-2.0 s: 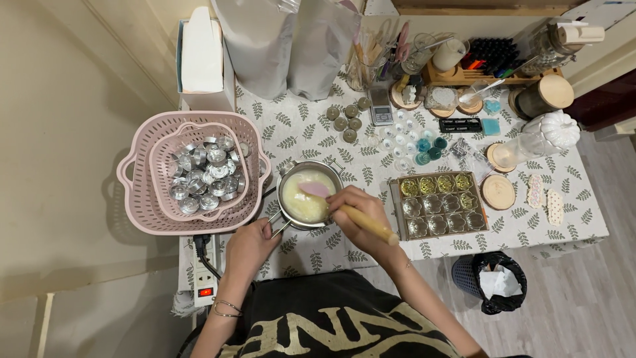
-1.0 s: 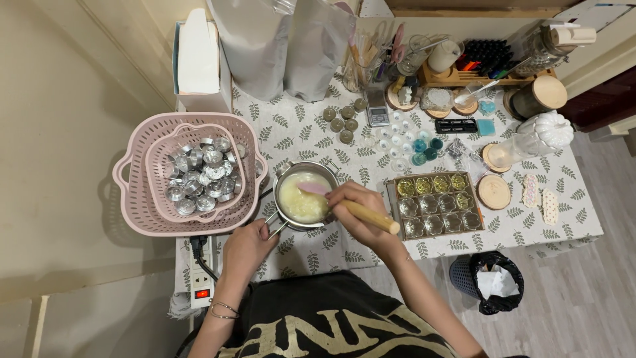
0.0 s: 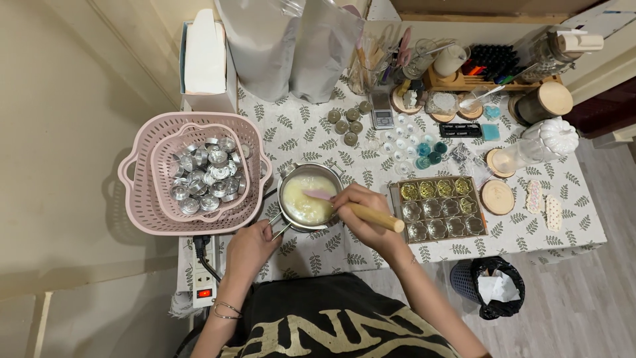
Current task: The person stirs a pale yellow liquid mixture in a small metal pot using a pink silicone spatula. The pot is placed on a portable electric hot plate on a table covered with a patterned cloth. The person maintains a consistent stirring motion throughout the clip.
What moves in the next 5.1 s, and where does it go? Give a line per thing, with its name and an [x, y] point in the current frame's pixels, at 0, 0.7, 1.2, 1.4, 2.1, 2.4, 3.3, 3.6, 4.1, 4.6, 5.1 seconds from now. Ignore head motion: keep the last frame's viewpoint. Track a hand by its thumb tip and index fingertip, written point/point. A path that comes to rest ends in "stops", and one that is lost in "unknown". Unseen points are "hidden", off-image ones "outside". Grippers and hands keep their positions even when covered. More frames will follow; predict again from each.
pink silicone spatula with wooden handle: [353, 210] [360, 208] [358, 222] [359, 218] [355, 212] [358, 212] [362, 214] [366, 203] [359, 217] [366, 203] [361, 218]
right hand: [341, 207]/[336, 208] [347, 208]/[340, 206] [344, 219]/[342, 222] [346, 215]/[344, 222] [344, 212]/[339, 212] [348, 210]/[340, 215] [350, 209]/[348, 218] [355, 199]/[345, 204] [346, 216]/[342, 220] [354, 199]/[345, 201] [349, 214]/[341, 221]

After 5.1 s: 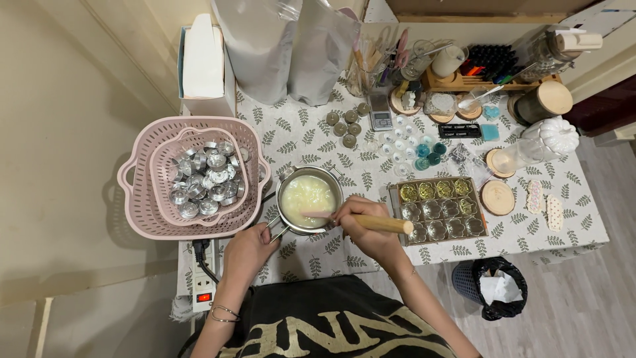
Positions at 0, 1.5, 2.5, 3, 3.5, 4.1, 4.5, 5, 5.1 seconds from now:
pink silicone spatula with wooden handle: [357, 221] [354, 219] [352, 220] [352, 209] [352, 220] [349, 213] stops
right hand: [345, 216]/[337, 223] [344, 215]/[337, 219] [339, 216]/[335, 220] [341, 206]/[336, 209] [340, 214]/[337, 220] [339, 210]/[333, 212] [342, 208]/[339, 215] [342, 208]/[335, 209] [339, 211]/[333, 213]

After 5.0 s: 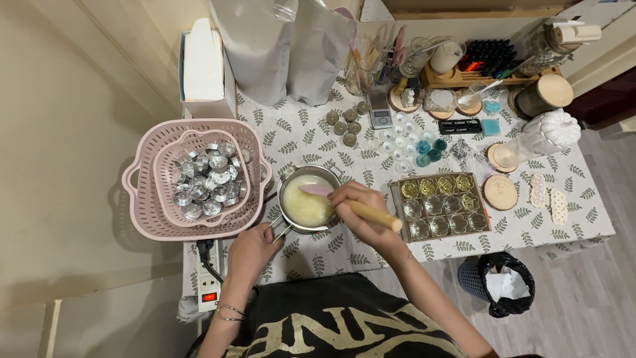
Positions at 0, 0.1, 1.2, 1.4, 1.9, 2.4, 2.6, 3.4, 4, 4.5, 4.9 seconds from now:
pink silicone spatula with wooden handle: [351, 206] [349, 210] [352, 214] [354, 213] [349, 209] [353, 209] [353, 200] [365, 201] [361, 206] [355, 213] [367, 203]
right hand: [340, 206]/[333, 207] [337, 209]/[331, 212] [340, 213]/[335, 217] [342, 211]/[338, 219] [337, 206]/[330, 209] [341, 206]/[337, 217] [340, 197]/[334, 203] [353, 195]/[345, 205] [349, 203]/[343, 215] [342, 210]/[337, 217] [354, 199]/[345, 208]

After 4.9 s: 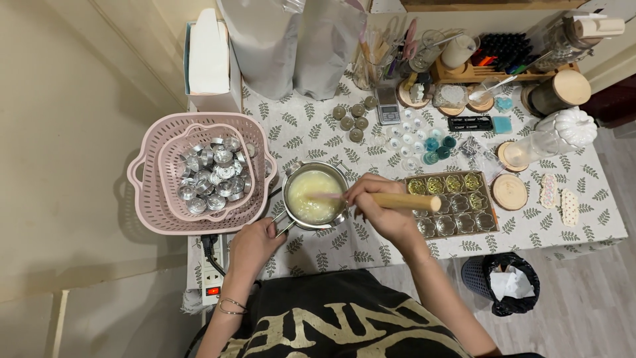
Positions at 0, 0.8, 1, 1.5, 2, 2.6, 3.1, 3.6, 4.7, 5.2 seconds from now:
pink silicone spatula with wooden handle: [372, 200] [368, 202] [365, 195] [362, 207] [358, 186] [363, 187] [357, 189] [340, 202] [357, 187] [342, 178]
right hand: [358, 195]/[348, 204] [354, 198]/[348, 208] [351, 194]/[342, 198] [345, 209]/[343, 217] [345, 184]/[337, 190] [344, 186]/[342, 193] [344, 193]/[342, 190] [326, 208]/[323, 207] [342, 194]/[342, 194] [327, 184]/[326, 183]

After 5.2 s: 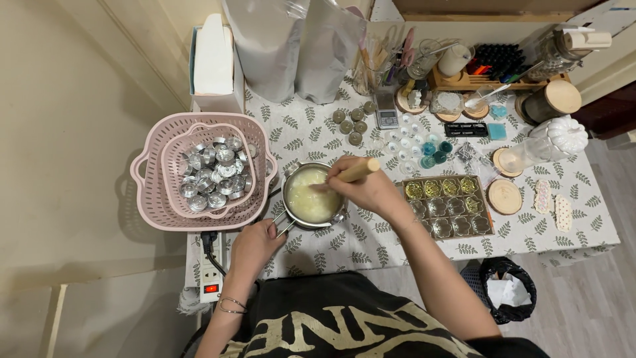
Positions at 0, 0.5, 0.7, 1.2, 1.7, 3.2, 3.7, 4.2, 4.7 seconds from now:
pink silicone spatula with wooden handle: [345, 177] [335, 184] [347, 176] [335, 177] [339, 191] [351, 184] [362, 187] [368, 180] [349, 177]
right hand: [330, 183]/[329, 182] [320, 190]/[320, 191] [332, 181]/[335, 182] [321, 182]/[320, 183] [324, 195]/[323, 198] [337, 184]/[331, 185] [347, 189]/[343, 192] [352, 180]/[349, 184] [335, 178]/[332, 180]

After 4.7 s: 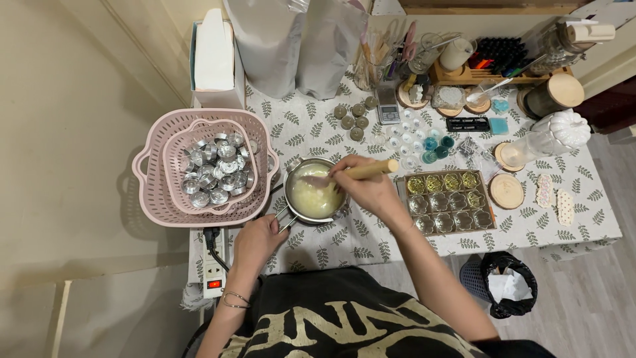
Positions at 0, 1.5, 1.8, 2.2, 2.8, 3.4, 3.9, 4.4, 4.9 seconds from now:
pink silicone spatula with wooden handle: [350, 174] [365, 183] [344, 185] [352, 189] [351, 186] [364, 179] [359, 179] [353, 189] [365, 189]
right hand: [336, 176]/[332, 177] [350, 183]/[349, 187] [331, 188]/[330, 188] [338, 191]/[338, 194] [333, 188]/[336, 191] [352, 181]/[349, 185] [348, 180]/[343, 181] [337, 192]/[334, 191] [350, 192]/[345, 194]

